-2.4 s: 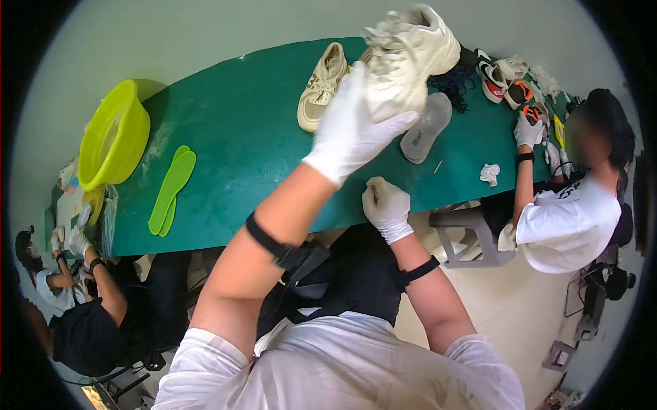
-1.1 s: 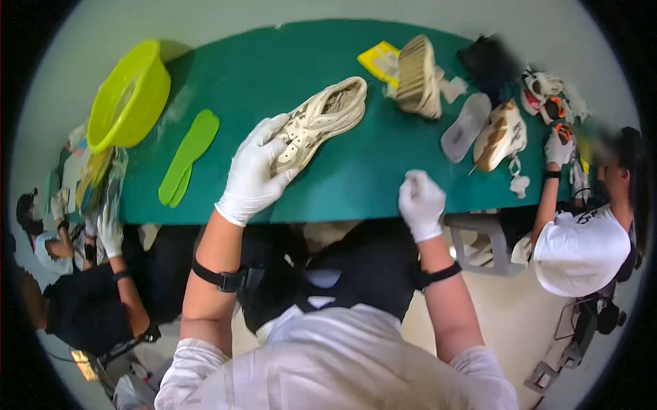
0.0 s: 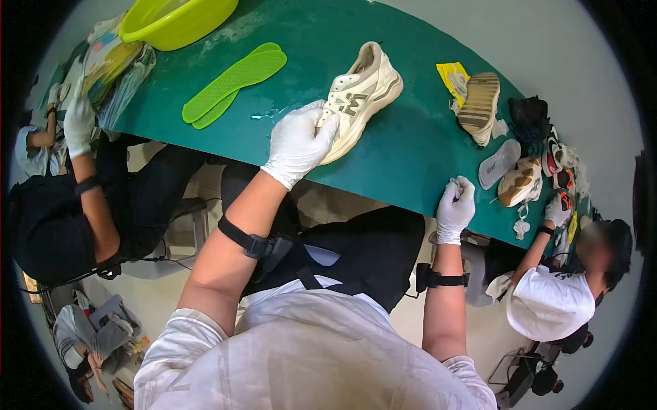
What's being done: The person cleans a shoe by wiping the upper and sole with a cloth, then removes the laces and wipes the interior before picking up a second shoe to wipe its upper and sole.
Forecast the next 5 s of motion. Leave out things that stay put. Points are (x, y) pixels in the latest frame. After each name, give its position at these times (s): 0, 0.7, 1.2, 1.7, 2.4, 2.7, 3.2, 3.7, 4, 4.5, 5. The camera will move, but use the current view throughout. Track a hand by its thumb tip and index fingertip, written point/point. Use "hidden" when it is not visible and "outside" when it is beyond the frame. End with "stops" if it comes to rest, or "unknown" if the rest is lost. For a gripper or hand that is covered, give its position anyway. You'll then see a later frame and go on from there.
cream sneaker with grey logo: (357, 100) (366, 113) (366, 112) (340, 71) (359, 98) (364, 104) (365, 106) (377, 122) (375, 124) (374, 115) (377, 125)
small white wiping cloth: (453, 181) (452, 182) (452, 182) (456, 181) (459, 175) (428, 156) (406, 76) (382, 142) (424, 136) (422, 103) (378, 157)
left hand: (336, 118)/(330, 118) (348, 135)/(335, 133) (352, 137)/(340, 140) (323, 81)/(328, 88) (349, 115)/(353, 110) (344, 122)/(350, 125) (345, 124)/(351, 127) (359, 136)/(355, 134) (358, 139)/(354, 139) (354, 135)/(351, 135) (358, 138)/(356, 134)
right hand: (453, 182)/(458, 177) (452, 182)/(457, 177) (453, 182)/(457, 177) (453, 181)/(456, 176) (460, 179)/(463, 172) (436, 160)/(438, 153) (407, 82)/(406, 75) (382, 147)/(384, 144) (426, 139)/(422, 135) (420, 109)/(421, 104) (377, 159)/(378, 155)

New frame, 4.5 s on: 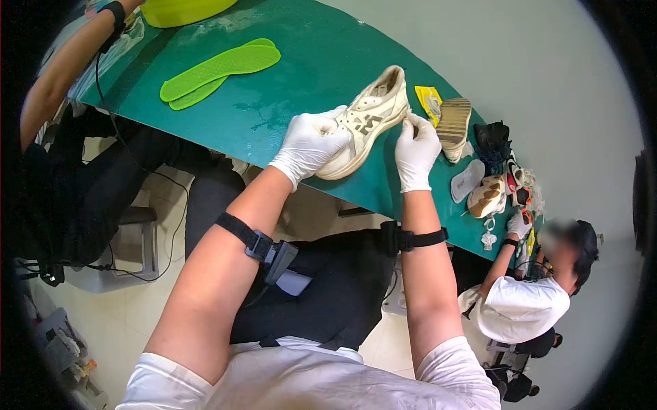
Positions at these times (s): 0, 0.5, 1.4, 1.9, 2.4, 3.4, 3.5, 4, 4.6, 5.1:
small white wiping cloth: (408, 116) (364, 164) (396, 133) (336, 185) (412, 120) (322, 186) (321, 186) (402, 118) (346, 173) (424, 134)
right hand: (405, 120)/(406, 116) (363, 166)/(363, 162) (391, 131)/(390, 127) (340, 187)/(339, 184) (415, 121)/(412, 117) (328, 193)/(326, 186) (328, 197)/(326, 191) (406, 116)/(405, 116) (346, 179)/(346, 175) (424, 137)/(420, 135)

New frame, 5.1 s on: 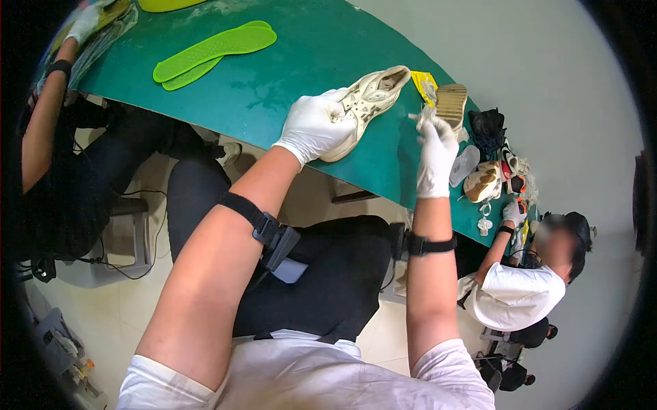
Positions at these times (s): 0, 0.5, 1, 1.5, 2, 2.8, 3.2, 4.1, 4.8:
small white wiping cloth: (422, 116) (366, 127) (356, 160) (384, 102) (345, 146) (387, 96) (351, 140) (394, 105) (383, 140)
left hand: (351, 120)/(341, 121) (350, 120)/(340, 120) (350, 120)/(343, 117) (351, 121)/(345, 119) (351, 117)/(341, 120) (353, 115)/(342, 116) (351, 112)/(347, 107) (355, 118)/(339, 121) (350, 118)/(337, 126)
right hand: (422, 118)/(418, 117) (364, 130)/(364, 128) (368, 154)/(363, 153) (378, 107)/(378, 105) (341, 152)/(342, 150) (381, 101)/(381, 101) (345, 144)/(345, 142) (391, 105)/(392, 103) (387, 145)/(385, 145)

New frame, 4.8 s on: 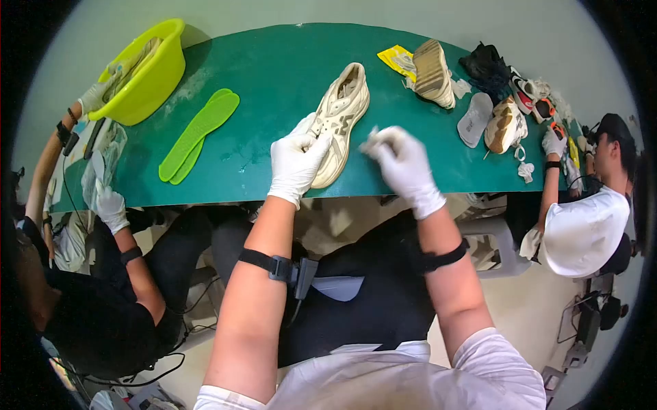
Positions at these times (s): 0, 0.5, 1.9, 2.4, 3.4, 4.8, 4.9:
cream sneaker with grey logo: (339, 121) (336, 123) (361, 137) (361, 137) (349, 120) (328, 142) (323, 145)
small white wiping cloth: (370, 141) (359, 111) (408, 140) stops
left hand: (329, 138)/(322, 150) (324, 140)/(319, 155) (453, 301)/(445, 294) (450, 295)/(452, 279) (325, 156)/(323, 105) (344, 169)/(326, 159) (338, 160)/(321, 168)
right hand: (375, 144)/(373, 145) (360, 121)/(359, 120) (410, 139)/(408, 139) stops

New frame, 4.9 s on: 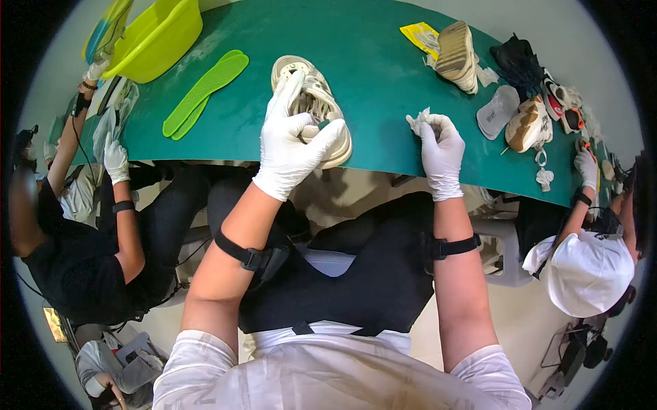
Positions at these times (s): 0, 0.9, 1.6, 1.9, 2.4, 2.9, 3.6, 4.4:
cream sneaker with grey logo: (314, 109) (313, 107) (315, 110) (312, 110) (315, 110) (309, 107) (311, 107) (297, 101)
small white wiping cloth: (418, 122) (349, 130) (352, 117) (335, 103) (341, 151) (327, 80) (353, 147) (331, 96)
left hand: (334, 128)/(315, 134) (315, 116)/(318, 111) (311, 117)/(317, 112) (313, 120)/(317, 116) (311, 119)/(317, 111) (314, 122)/(315, 118) (317, 119)/(315, 110) (321, 117)/(307, 105)
right hand: (420, 117)/(418, 120) (351, 141)/(348, 134) (350, 125)/(351, 120) (341, 115)/(341, 108) (344, 157)/(343, 152) (329, 84)/(324, 84) (353, 152)/(351, 145) (334, 102)/(331, 92)

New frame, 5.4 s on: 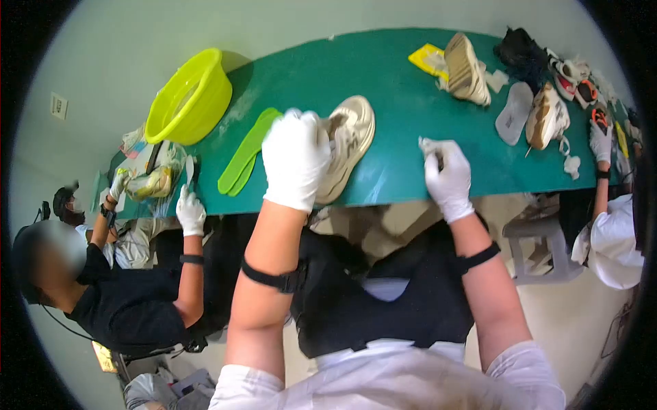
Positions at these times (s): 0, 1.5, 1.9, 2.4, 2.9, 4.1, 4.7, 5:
cream sneaker with grey logo: (344, 146) (344, 146) (344, 146) (344, 146) (334, 148) stops
cream shoelaces: hidden (365, 99) (494, 80) (491, 114) stops
left hand: (318, 134)/(315, 128) (366, 67)/(372, 66) (512, 69)/(498, 66) (335, 78)/(318, 74) (339, 181)/(321, 171) (321, 80)/(322, 86) (295, 100)/(286, 99) (299, 154)/(287, 140)

